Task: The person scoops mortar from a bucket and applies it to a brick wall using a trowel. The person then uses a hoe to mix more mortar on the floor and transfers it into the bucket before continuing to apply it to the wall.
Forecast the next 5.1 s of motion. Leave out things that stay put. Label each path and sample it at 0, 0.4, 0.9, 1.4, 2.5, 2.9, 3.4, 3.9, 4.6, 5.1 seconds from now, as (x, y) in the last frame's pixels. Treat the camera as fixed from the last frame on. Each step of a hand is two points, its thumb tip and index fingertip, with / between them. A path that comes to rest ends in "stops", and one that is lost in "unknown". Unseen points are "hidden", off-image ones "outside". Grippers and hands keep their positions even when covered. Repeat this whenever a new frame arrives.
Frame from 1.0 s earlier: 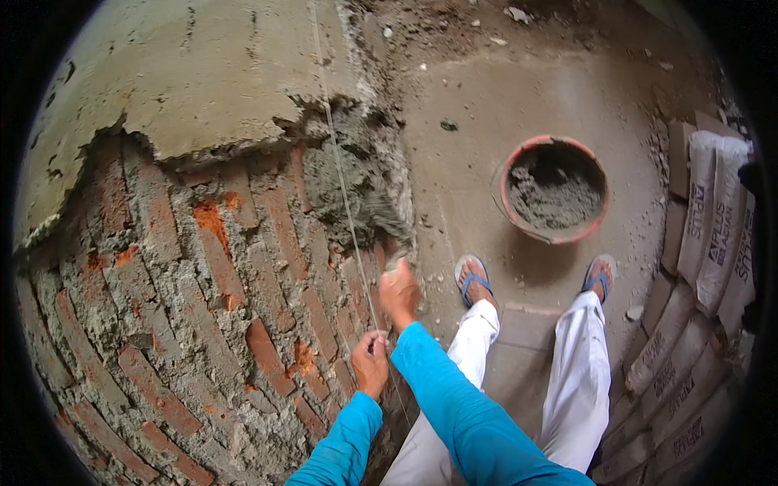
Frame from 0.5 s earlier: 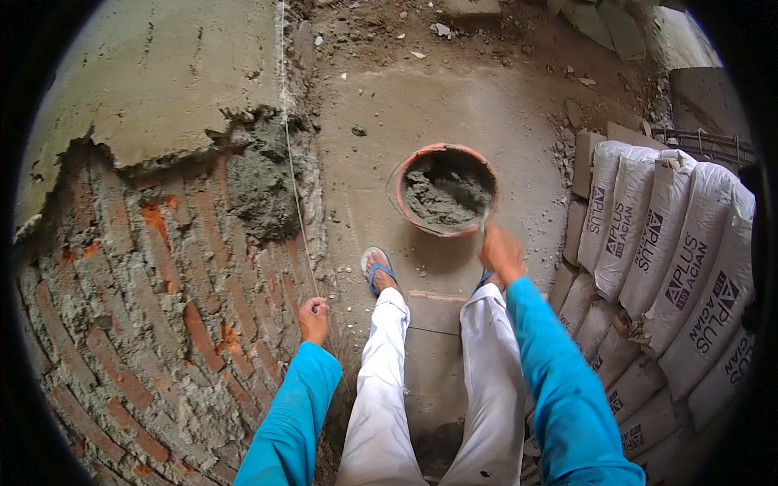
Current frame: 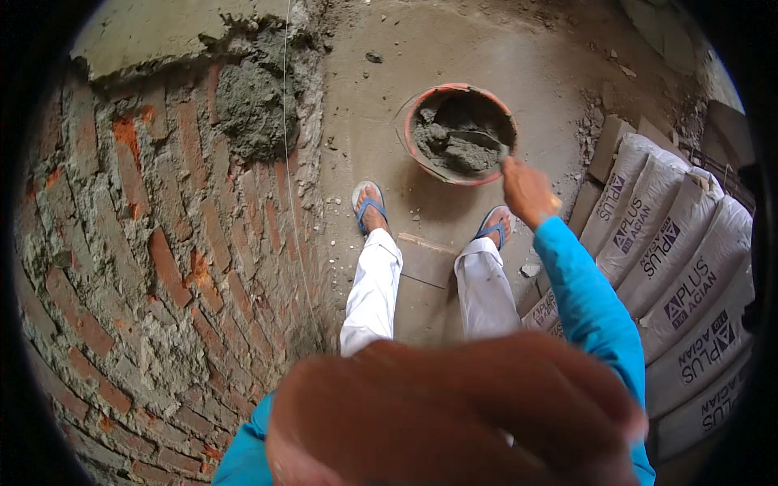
metal trowel with wooden handle: (489, 146) (492, 151) (487, 116) (492, 148) (470, 155) (346, 152) (414, 182) (315, 213) (451, 155) (466, 162)
left hand: outside/(536, 442) outside (382, 252)/(384, 244) (345, 288)/(348, 284) (322, 277)/(317, 267) (314, 239)/(290, 224) (317, 293)/(298, 275) (327, 318)/(311, 302) (354, 309)/(336, 290) (347, 311)/(330, 292)
right hand: (508, 174)/(509, 172) (519, 192)/(518, 183) (496, 140)/(498, 141) (500, 174)/(509, 168) (469, 196)/(473, 190) (340, 201)/(343, 193) (351, 199)/(361, 199) (289, 281)/(300, 277) (457, 171)/(461, 170) (471, 183)/(474, 183)

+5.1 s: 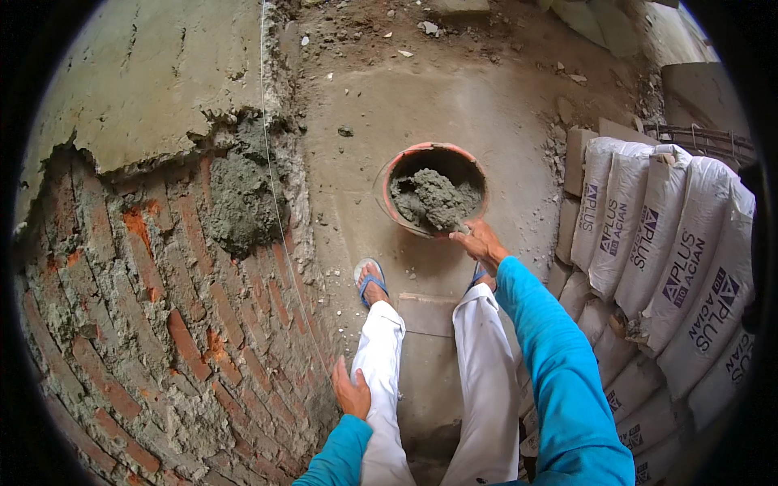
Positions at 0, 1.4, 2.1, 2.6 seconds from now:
metal trowel with wooden handle: (445, 215) (400, 240) (463, 180) (426, 216)
right hand: (453, 233)/(457, 232) (394, 298)/(401, 285) (475, 213)/(481, 206) (434, 241)/(439, 238)

